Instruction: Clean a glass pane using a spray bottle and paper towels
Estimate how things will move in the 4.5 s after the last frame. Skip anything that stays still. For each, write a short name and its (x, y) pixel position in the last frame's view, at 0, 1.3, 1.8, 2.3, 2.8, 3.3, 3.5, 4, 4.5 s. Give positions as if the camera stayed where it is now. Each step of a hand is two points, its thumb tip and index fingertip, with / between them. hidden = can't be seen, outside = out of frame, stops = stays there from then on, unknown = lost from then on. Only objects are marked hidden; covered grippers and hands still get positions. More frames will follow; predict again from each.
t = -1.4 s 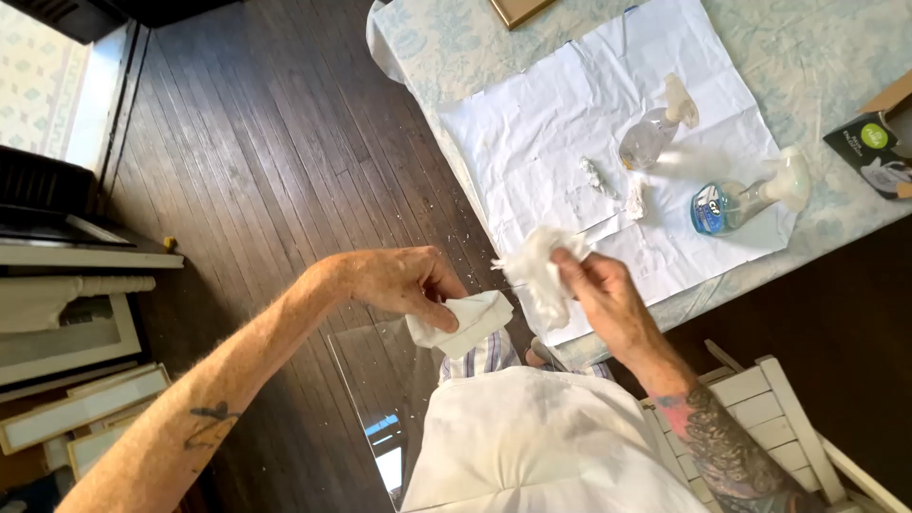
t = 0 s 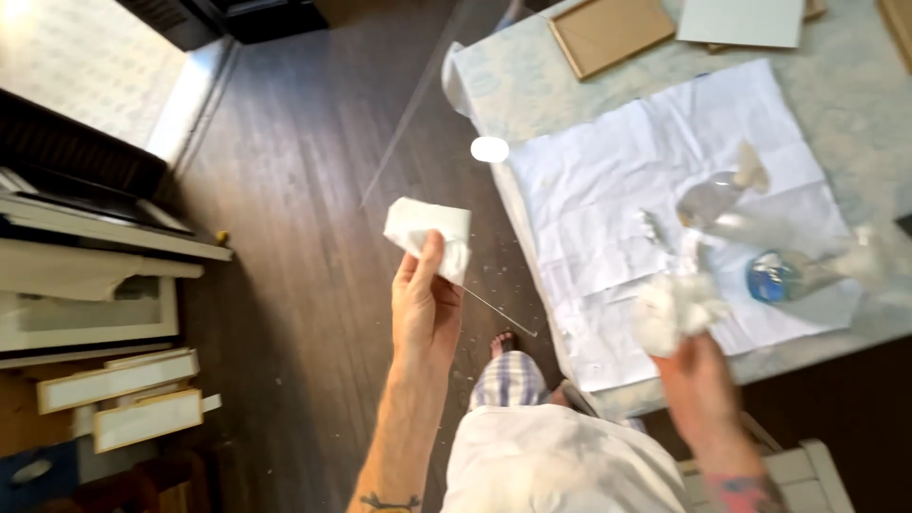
clear glass pane: (487, 164) (435, 112) (411, 144) (391, 169) (326, 154) (305, 165) (287, 170) (268, 172) (266, 155)
folded white paper towel: (429, 232) (372, 236) (392, 270) (415, 293) (391, 295) (397, 307) (394, 307) (353, 306) (354, 310)
crumpled white paper towel: (674, 311) (528, 280) (554, 254) (562, 242) (573, 229) (542, 238) (549, 240) (630, 224) (556, 260)
left hand: (436, 235)/(437, 229) (372, 247)/(369, 225) (429, 283)/(408, 247) (442, 297)/(438, 272) (410, 297)/(409, 270) (422, 303)/(418, 278) (422, 304)/(402, 275) (369, 309)/(359, 275) (373, 314)/(374, 281)
right hand: (690, 319)/(663, 293) (553, 305)/(556, 256) (557, 272)/(574, 230) (561, 257)/(586, 224) (595, 260)/(598, 220) (548, 237)/(556, 228) (556, 228)/(559, 228) (649, 218)/(638, 225) (573, 274)/(593, 229)

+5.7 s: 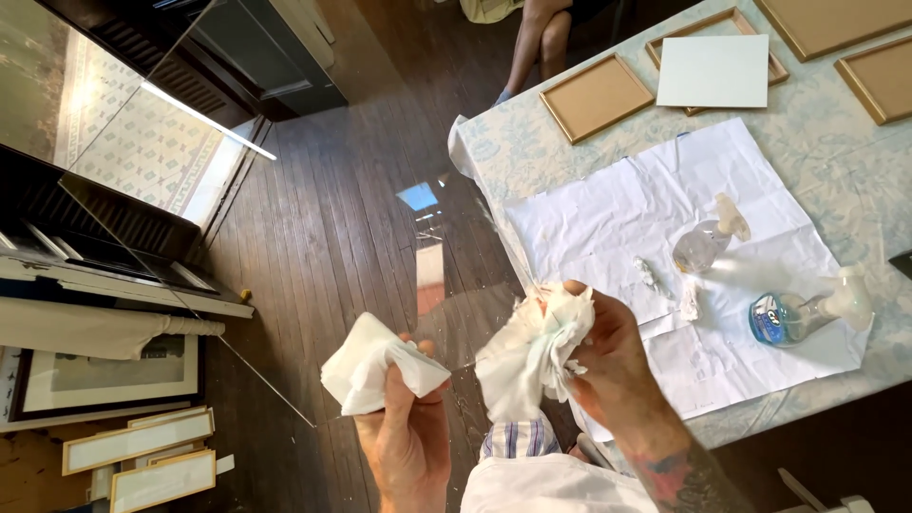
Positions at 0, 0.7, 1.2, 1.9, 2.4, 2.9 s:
clear glass pane: (299, 214) (324, 228) (330, 224) (355, 209) (374, 208) (328, 214)
folded white paper towel: (376, 365) (400, 372) (396, 368) (406, 353) (398, 348) (403, 357)
crumpled white paper towel: (534, 349) (566, 339) stops
left hand: (397, 372)/(386, 340) (434, 376)/(421, 345) (427, 374)/(407, 340) (430, 359)/(422, 329) (414, 356)/(404, 322) (429, 364)/(412, 332)
right hand: (554, 348)/(564, 292) (592, 329)/(597, 286) (584, 328)/(592, 288) (587, 337)/(597, 299) (606, 327)/(608, 290) (588, 339)/(600, 295)

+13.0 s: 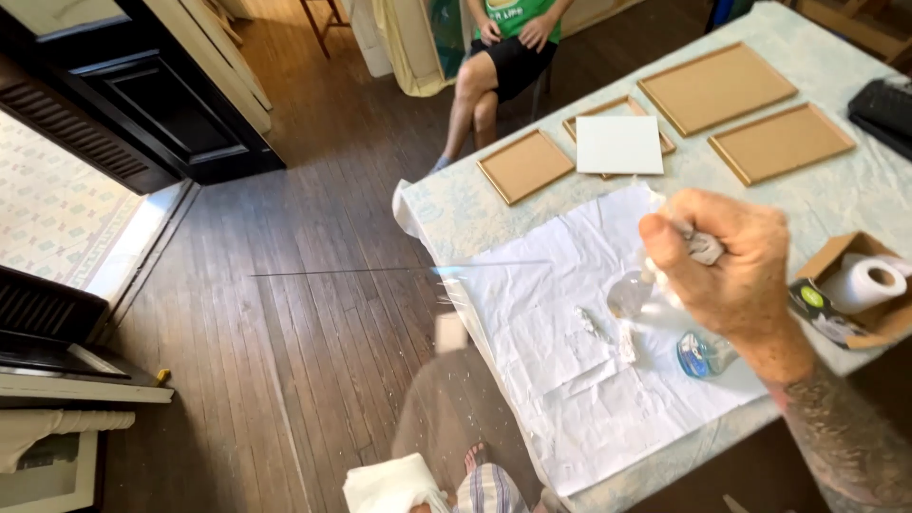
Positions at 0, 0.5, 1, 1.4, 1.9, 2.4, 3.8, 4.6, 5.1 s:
clear glass pane: hidden (421, 411) (508, 427) (525, 374) (521, 379) (521, 377) (547, 364) (541, 364) (536, 367)
folded white paper towel: hidden (413, 474) (484, 431) (501, 398) (492, 407) (493, 402) (513, 388) (505, 394) (500, 401)
crumpled white paper towel: (684, 249) (653, 449) (657, 419) (612, 363) (545, 395) (588, 344) (510, 337) (487, 343) (479, 332)
right hand: (647, 228)/(673, 266) (638, 449)/(653, 434) (649, 423)/(653, 409) (607, 361)/(607, 355) (552, 396)/(549, 391) (592, 359)/(584, 345) (526, 338)/(518, 332) (503, 343)/(495, 338) (492, 340)/(482, 330)

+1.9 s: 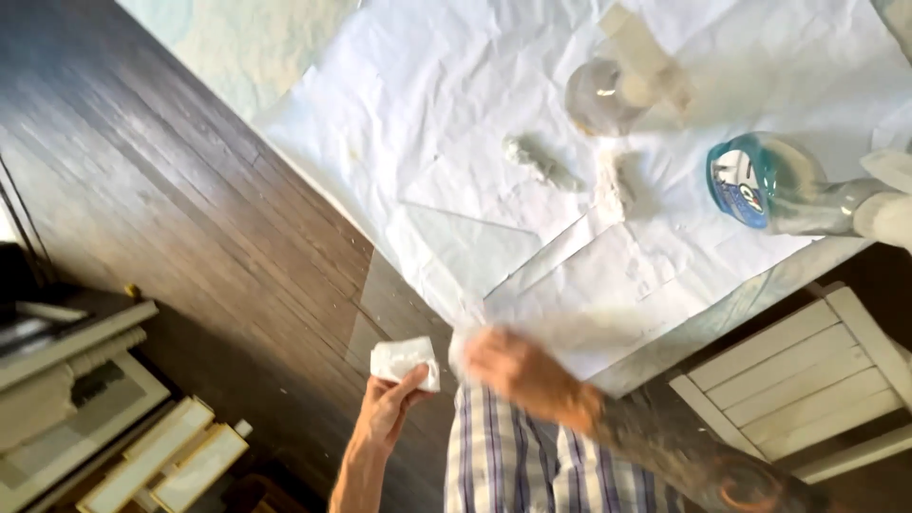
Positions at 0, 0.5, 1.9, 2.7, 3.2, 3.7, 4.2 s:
clear glass pane: (442, 292) (440, 293) (459, 299) (450, 302) (447, 300) (443, 308) (464, 313)
folded white paper towel: (403, 362) (401, 358) (408, 369) (398, 383) (400, 378) (390, 377) (410, 383)
crumpled white paper towel: (467, 349) (530, 229) (383, 274) (345, 302) (318, 297) (401, 243) (381, 285)
left hand: (423, 368)/(423, 356) (420, 370)/(422, 362) (395, 365)/(402, 361) (387, 371)/(395, 369) (390, 376)/(395, 375) (390, 383)/(389, 380) (393, 381)/(398, 381)
right hand: (479, 344)/(472, 341) (541, 254)/(521, 237) (412, 262)/(394, 258) (374, 288)/(355, 288) (348, 299)/(320, 293) (395, 271)/(375, 269) (387, 301)/(369, 293)

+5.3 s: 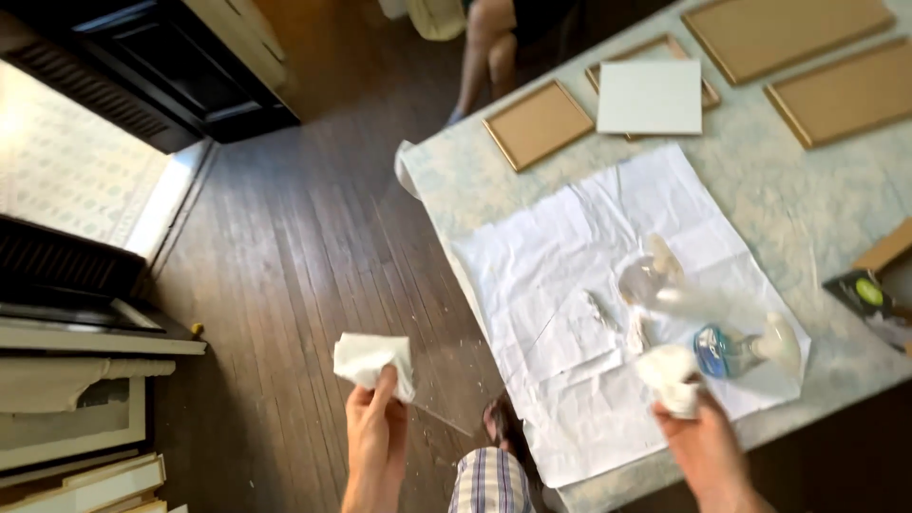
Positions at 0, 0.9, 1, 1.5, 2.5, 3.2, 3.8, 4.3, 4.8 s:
clear glass pane: (420, 292) (179, 437) (178, 446) (132, 484) (172, 468) (243, 430) (222, 433) outside outside
folded white paper towel: (373, 362) outside outside outside outside outside outside outside outside
crumpled white paper towel: (670, 378) outside (157, 501) outside outside outside outside (221, 478) (302, 460)
left hand: (393, 370)/(398, 359) outside outside outside outside outside outside outside outside
right hand: (683, 385)/(678, 370) outside/(204, 487) outside/(165, 473) outside outside outside outside (215, 481)/(214, 435) (301, 474)/(291, 414)

